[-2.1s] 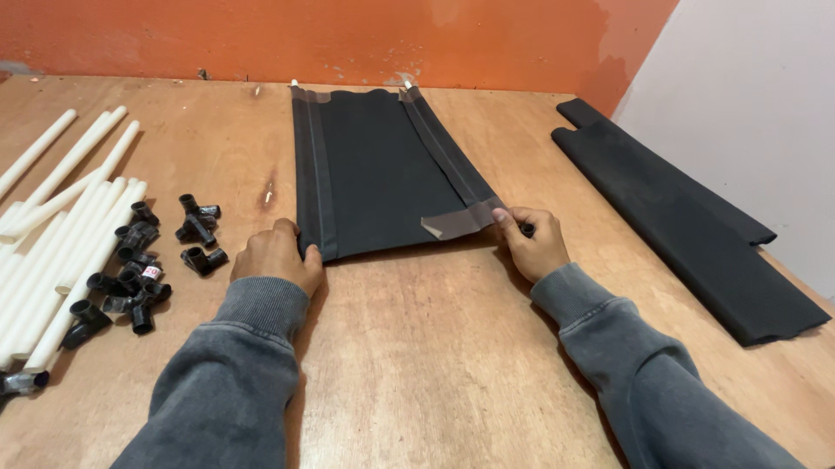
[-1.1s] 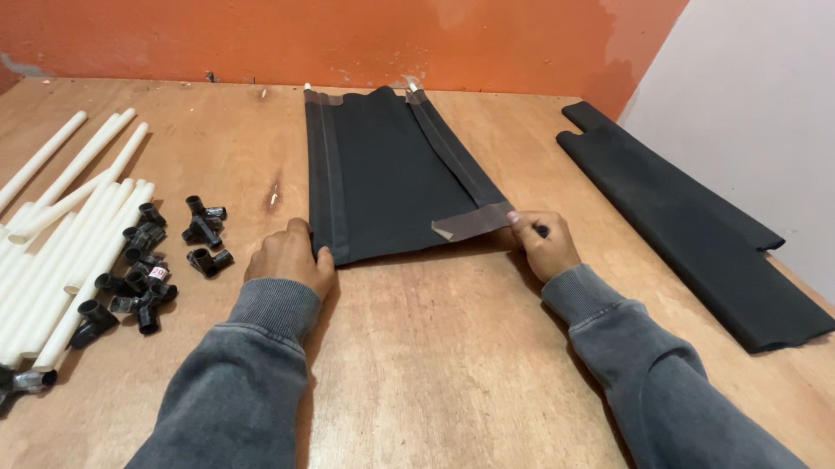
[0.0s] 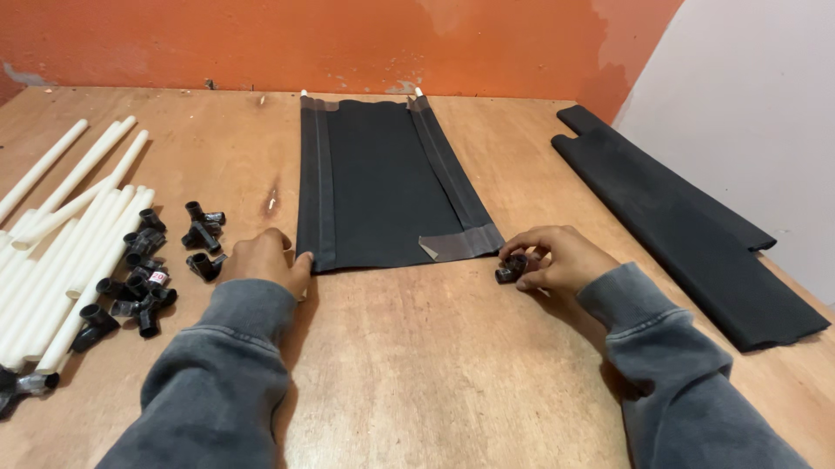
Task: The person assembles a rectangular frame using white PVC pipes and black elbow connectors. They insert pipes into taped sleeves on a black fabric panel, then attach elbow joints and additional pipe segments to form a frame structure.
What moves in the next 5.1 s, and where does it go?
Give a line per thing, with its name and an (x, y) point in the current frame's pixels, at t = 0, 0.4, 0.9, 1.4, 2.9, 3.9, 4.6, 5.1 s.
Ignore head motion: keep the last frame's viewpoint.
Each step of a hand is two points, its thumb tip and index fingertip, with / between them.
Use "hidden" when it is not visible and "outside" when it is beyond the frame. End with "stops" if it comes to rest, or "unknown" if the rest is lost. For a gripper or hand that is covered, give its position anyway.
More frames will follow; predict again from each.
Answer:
black three-way elbow connector: (205, 266) (205, 266) (215, 266) (246, 199) (390, 280) (330, 306) (322, 290) (313, 280)
left hand: (305, 255)/(282, 249) (203, 229)/(191, 222) (206, 273)/(205, 250) (234, 211)/(228, 196) (390, 301)/(383, 241) (313, 276)/(290, 260) (317, 263)/(310, 280) (321, 299)/(314, 260)
right hand: (520, 287)/(504, 256) (529, 263)/(514, 248) (531, 255)/(516, 246) (541, 230)/(512, 215) (383, 299)/(392, 265) (339, 320)/(325, 290) (320, 306)/(314, 276) (336, 283)/(327, 251)

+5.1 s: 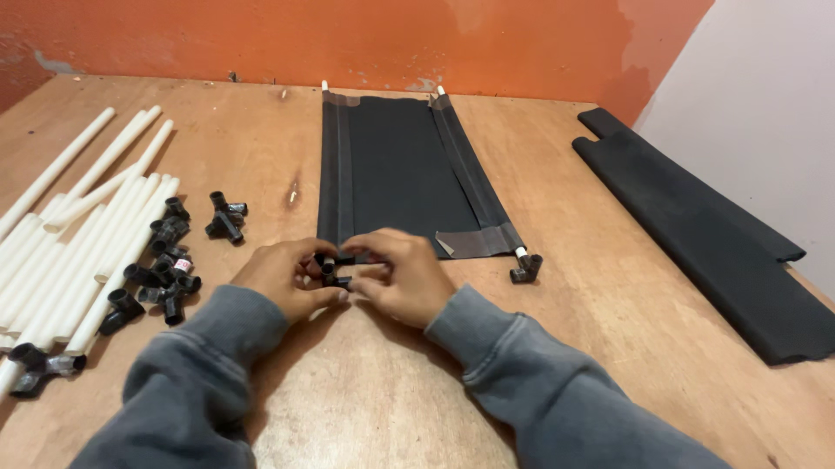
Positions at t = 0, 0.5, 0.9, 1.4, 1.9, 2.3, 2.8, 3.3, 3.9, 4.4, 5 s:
black three-way elbow connector: (526, 270) (524, 265) (528, 259) (520, 266) (542, 245) (544, 246) (534, 251) (537, 254) (541, 258) (538, 257) (536, 263)
black three-way elbow connector: (330, 274) (320, 268) (321, 258) (309, 256) (306, 249) (313, 253) (305, 249) (326, 288) stops
short white PVC pipe: (124, 271) (124, 271) (124, 271) (124, 271) (124, 271) (124, 271) (124, 271) (124, 271) (128, 273) (135, 248) (429, 253)
left hand: (339, 293)/(331, 254) (324, 284)/(308, 265) (332, 260)/(337, 257) (337, 243)/(331, 263) (324, 234)/(330, 239) (337, 226)/(335, 242) (335, 235)/(332, 245) (138, 227)/(120, 218) (118, 281)/(111, 265) (115, 247)/(89, 254) (366, 282)/(379, 256)
right hand: (355, 277)/(347, 245) (523, 269)/(533, 237) (532, 245)/(525, 249) (493, 282)/(504, 267) (518, 237)/(519, 247) (514, 235)/(522, 250) (507, 242)/(515, 255) (510, 257)/(515, 251) (514, 259)/(519, 253) (514, 259)/(519, 253) (535, 243)/(534, 238)

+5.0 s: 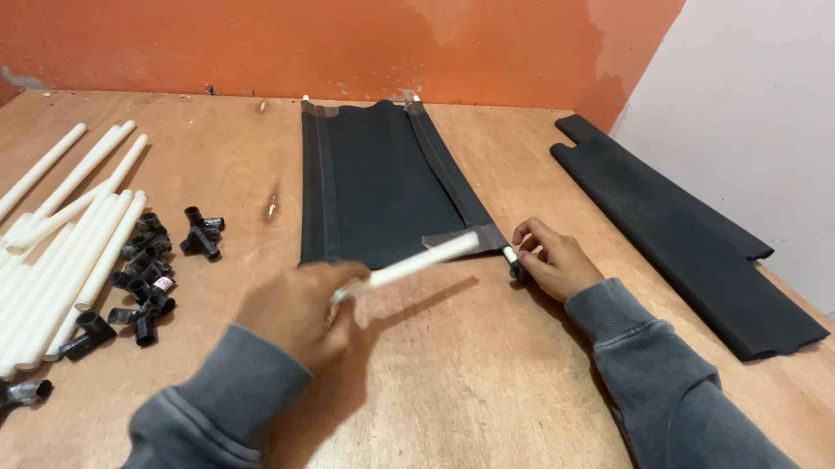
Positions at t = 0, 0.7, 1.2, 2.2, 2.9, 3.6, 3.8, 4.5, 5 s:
short white PVC pipe: (404, 268) (428, 295) (428, 295) (408, 303) (413, 295) (412, 294) (413, 291) (401, 287) (399, 291)
left hand: (347, 295)/(360, 268) (395, 313)/(403, 297) (400, 306)/(411, 291) (322, 321)/(324, 299) (328, 308)/(327, 297) (317, 305)/(320, 281) (303, 299)/(310, 276) (307, 255)/(303, 266) (311, 256)/(300, 286)
right hand: (517, 250)/(517, 246) (508, 252)/(504, 255) (513, 258)/(498, 259) (448, 304)/(443, 288) (446, 298)/(440, 284) (462, 293)/(449, 269) (501, 271)/(481, 250) (447, 294)/(468, 286) (446, 294)/(477, 294)

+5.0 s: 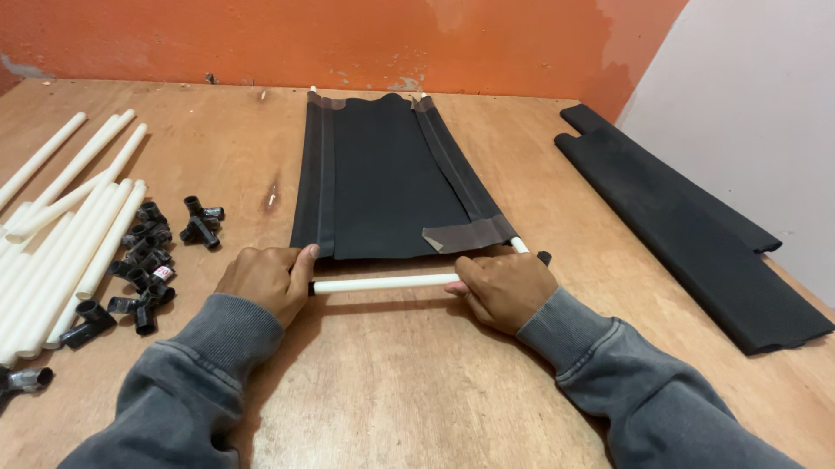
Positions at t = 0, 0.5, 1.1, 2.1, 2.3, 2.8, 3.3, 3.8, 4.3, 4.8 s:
black fabric panel with pipes in its sleeves: (388, 176) (387, 179) (383, 182) (393, 179) (392, 178) (413, 172) (467, 165) (433, 196) (479, 159) (491, 186)
black three-way elbow connector: (541, 259) (541, 259) (524, 269) (543, 249) (543, 246) (582, 210) (638, 142) (597, 135) (705, 29) (623, 84)
black three-way elbow connector: (311, 288) (317, 289) hidden (323, 293) (325, 293) (389, 289) (572, 243) (648, 265) (693, 253) (732, 220)
short white PVC pipe: (402, 281) (406, 284) (416, 289) (432, 276) (431, 276) (484, 254) (619, 183) (622, 197) (702, 139) (671, 147)
left hand: (314, 247)/(303, 276) (319, 249)/(312, 268) (346, 276)/(311, 275) (354, 295)/(341, 294) (351, 289)/(343, 284) (417, 294)/(399, 282) (376, 258)/(365, 225) (308, 261)/(295, 206) (305, 259)/(297, 231) (313, 262)/(320, 249)
right hand: (449, 285)/(480, 286) (448, 282)/(460, 282) (506, 267)/(511, 249) (519, 226)/(521, 256) (523, 224)/(523, 253) (549, 211)/(542, 224) (601, 195)/(590, 187) (629, 216)/(613, 212) (692, 197)/(699, 161) (754, 190)/(737, 181)

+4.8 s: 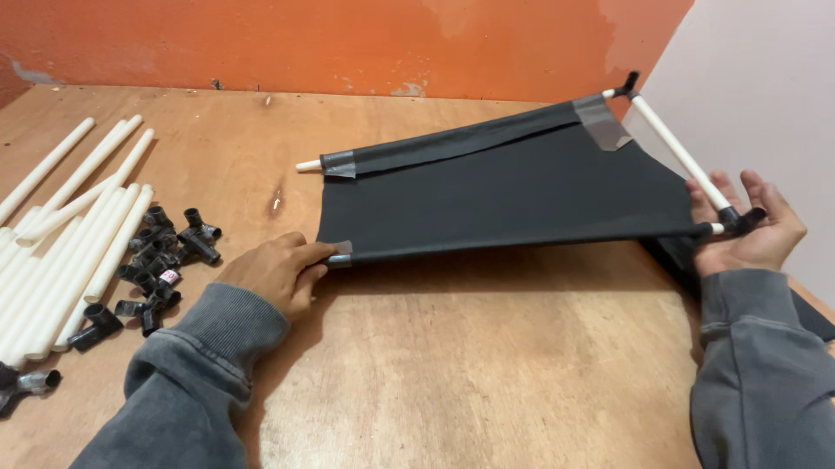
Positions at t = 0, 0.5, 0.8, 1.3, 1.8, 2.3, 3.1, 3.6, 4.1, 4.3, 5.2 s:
black fabric panel with pipes in its sleeves: (496, 189) (471, 200) (464, 206) (429, 212) (423, 205) (406, 197) (402, 189) stops
black three-way elbow connector: (628, 89) (560, 139) (526, 119) (397, 97) (357, 93) (317, 90) (303, 90) stops
black three-way elbow connector: (740, 224) (681, 208) (643, 182) (517, 120) (474, 108) (434, 96) (415, 94) stops
short white PVC pipe: (678, 151) (617, 172) (583, 150) (456, 111) (417, 103) (377, 94) (359, 94) stops
black three-way elbow connector: (200, 245) (200, 245) (200, 245) (200, 245) (200, 245) (200, 245) (213, 234) (406, 286) (419, 294) (425, 303) (541, 305)
left hand: (320, 264)/(327, 250) (383, 263)/(378, 248) (427, 292)/(412, 284) (319, 282)/(297, 240) (328, 293)/(305, 262) (347, 302)/(338, 267) (227, 248)/(229, 232) (403, 284)/(404, 270) (417, 290)/(409, 293) (436, 303)/(421, 302) (373, 302)/(364, 293)
right hand: (763, 194)/(746, 186) (565, 226)/(594, 219) (466, 259)/(505, 221) (500, 258)/(494, 204) (513, 256)/(525, 221) (502, 243)/(503, 228) (503, 246)/(506, 226) (452, 302)/(440, 259) (440, 309)/(429, 278) (440, 323)/(429, 285) (549, 310)/(540, 300)

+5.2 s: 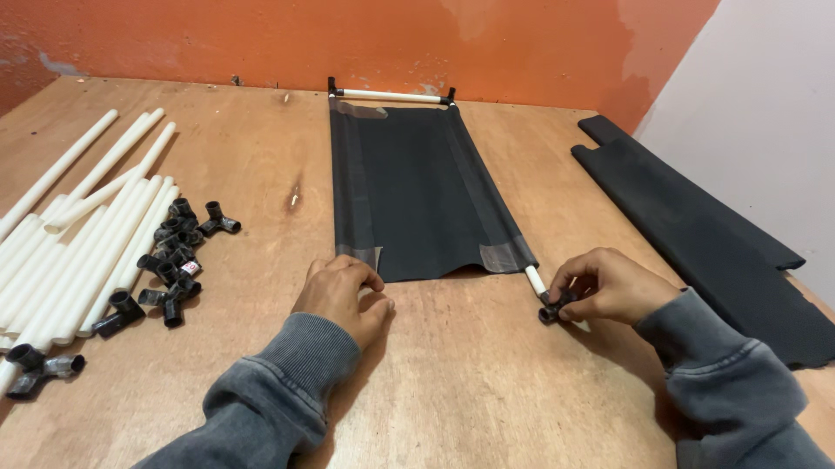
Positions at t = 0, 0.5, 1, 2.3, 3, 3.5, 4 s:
black three-way elbow connector: (555, 309) (546, 291) (544, 292) (542, 283) (542, 284) (547, 280) (556, 265)
left hand: (384, 300)/(375, 291) (365, 295)/(369, 287) (361, 296)/(355, 284) stops
right hand: (558, 314)/(550, 304) (551, 299)/(540, 285) (543, 305)/(537, 280) (544, 297)/(535, 269) (547, 297)/(536, 274) (535, 262)/(541, 269) (526, 252)/(530, 271)

